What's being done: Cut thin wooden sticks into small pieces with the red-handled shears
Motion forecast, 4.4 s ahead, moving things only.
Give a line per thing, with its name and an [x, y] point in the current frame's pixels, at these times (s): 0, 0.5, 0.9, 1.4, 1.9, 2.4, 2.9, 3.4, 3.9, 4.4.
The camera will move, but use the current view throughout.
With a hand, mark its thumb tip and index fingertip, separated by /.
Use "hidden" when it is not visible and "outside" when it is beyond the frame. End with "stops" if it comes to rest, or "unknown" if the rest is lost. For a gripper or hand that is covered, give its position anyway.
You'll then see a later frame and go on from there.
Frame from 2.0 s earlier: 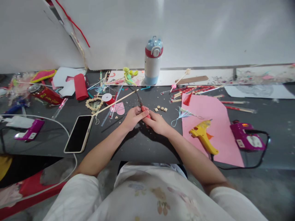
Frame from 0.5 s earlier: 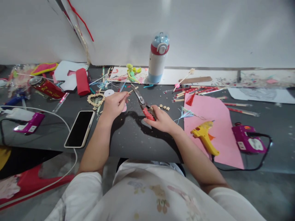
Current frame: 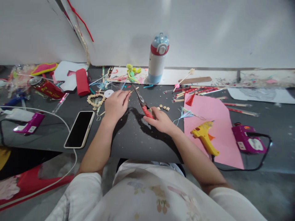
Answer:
red-handled shears: [144, 106] [145, 103] [144, 104] [146, 103] [144, 105] [147, 104] [146, 103] [147, 106] [141, 116] [137, 118]
long thin wooden stick: [116, 103] [116, 96] [115, 98] [118, 98] [117, 103] [117, 104] [119, 106] [126, 111] [132, 113] [130, 114]
left hand: [131, 97]/[131, 96] [152, 109]/[152, 106] [153, 111]/[150, 107] [144, 106]/[139, 102] [132, 96]/[131, 98] [132, 98]/[131, 101] [132, 101]/[131, 104] [138, 111]/[138, 111] [130, 115]/[131, 115] [127, 114]/[125, 114]
right hand: [144, 117]/[151, 116] [144, 115]/[146, 116] [145, 115]/[147, 118] [145, 113]/[150, 117] [145, 116]/[150, 120] [148, 112]/[150, 117] [147, 111]/[151, 117] [148, 112]/[153, 118] [143, 124]/[149, 121] [137, 130]/[144, 126]

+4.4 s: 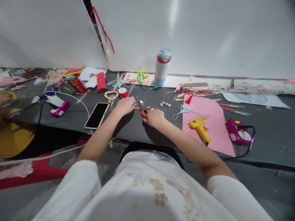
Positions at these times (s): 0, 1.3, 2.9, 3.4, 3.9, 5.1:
red-handled shears: [143, 111] [148, 119] stops
long thin wooden stick: [137, 108] [132, 103] stops
left hand: [135, 105]/[134, 106] [135, 91]/[134, 94] [142, 87]/[140, 87] [138, 87]/[139, 88] [137, 87]/[139, 88] [153, 104]/[153, 99]
right hand: [143, 118]/[148, 116] [144, 84]/[146, 83] unknown

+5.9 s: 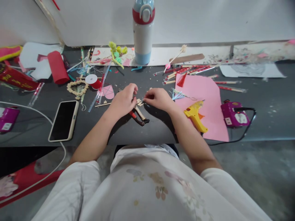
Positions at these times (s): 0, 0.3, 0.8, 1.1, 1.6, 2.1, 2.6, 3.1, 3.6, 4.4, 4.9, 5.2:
red-handled shears: [136, 113] [136, 113] [136, 113] [136, 113] [136, 113] [136, 113] [136, 113] [129, 106] [127, 106] [128, 110] [127, 109] [128, 105]
left hand: [134, 98]/[137, 91] [132, 95]/[133, 86] [131, 93]/[133, 86] [131, 93]/[132, 86] [130, 92]/[132, 86] [126, 90]/[128, 85] [119, 86]/[119, 84] [118, 85]/[120, 82] [115, 84]/[117, 82] [114, 83]/[115, 83] [114, 84]/[116, 84] [113, 79]/[115, 83]
right hand: [144, 100]/[144, 100] [147, 104]/[145, 102] [146, 106]/[145, 107] [145, 106]/[144, 106] [145, 102]/[143, 102] [146, 99]/[146, 100] [140, 109]/[140, 107] [132, 115]/[132, 114] [135, 115]/[134, 113] [138, 108]/[141, 109] [136, 111]/[139, 111] [138, 106]/[141, 108]

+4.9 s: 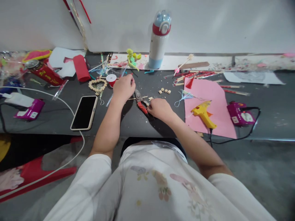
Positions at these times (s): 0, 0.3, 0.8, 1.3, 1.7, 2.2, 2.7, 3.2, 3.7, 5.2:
red-handled shears: [142, 104] [143, 100] [148, 82] [148, 83] [147, 83] [148, 83] [148, 82] [148, 82] [149, 82] [150, 83]
left hand: [134, 81]/[134, 82] [134, 76]/[134, 80] [152, 83]/[150, 87] [154, 86]/[150, 87] [154, 87]/[151, 88] [155, 87]/[152, 87] [153, 86]/[151, 88] [153, 85]/[151, 87] [156, 88]/[152, 87] [152, 89]/[150, 88]
right hand: [150, 106]/[152, 108] [152, 101]/[155, 104] [155, 87]/[156, 91] [152, 88]/[153, 95] [154, 89]/[154, 93] [155, 89]/[154, 93] [155, 90]/[154, 94] [155, 88]/[154, 93] [154, 88]/[155, 92] [153, 89]/[154, 93]

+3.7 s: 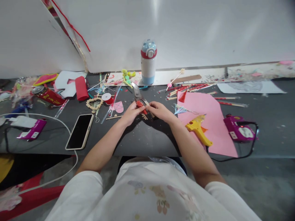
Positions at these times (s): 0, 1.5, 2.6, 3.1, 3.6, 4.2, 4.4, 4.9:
red-handled shears: [140, 101] [141, 102] [134, 98] [135, 98] [131, 99] [136, 99] [137, 98] [143, 99]
left hand: [146, 107]/[143, 105] [144, 107]/[142, 106] [135, 99]/[134, 98] [135, 98]/[134, 99] [134, 100]/[132, 99] [140, 102]/[137, 102] [141, 105]/[139, 103] [147, 110]/[146, 106]
right hand: [146, 106]/[147, 109] [144, 107]/[146, 111] [152, 108]/[150, 104] [152, 107]/[151, 104] [152, 103]/[153, 102] [148, 106]/[148, 104] [145, 104]/[146, 100] [145, 104]/[147, 108]

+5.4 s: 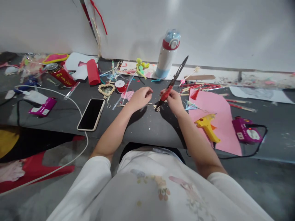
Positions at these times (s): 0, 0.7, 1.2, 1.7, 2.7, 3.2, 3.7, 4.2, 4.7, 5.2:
red-handled shears: [171, 85] [180, 87] [168, 89] [159, 92] [157, 89] [156, 91] [154, 97] stops
long thin wooden stick: [134, 105] [138, 104] [145, 89] [142, 79] [151, 87] [143, 79] [143, 85] [143, 85] [145, 82] [147, 81]
left hand: [151, 96]/[153, 94] [143, 104]/[145, 105] [145, 91]/[145, 91] [142, 80]/[139, 80] [155, 95]/[148, 85] [142, 79]/[143, 82] [143, 86]/[146, 88] [143, 86]/[146, 88] [146, 83]/[146, 89] [149, 82]/[147, 86]
right hand: [163, 93]/[161, 93] [172, 92]/[171, 92] [169, 96]/[170, 99] [171, 98]/[169, 99] [165, 97]/[165, 98] [167, 97]/[166, 99] [162, 101]/[162, 103] [161, 102]/[161, 105] [160, 103]/[161, 107] [158, 103]/[161, 108]

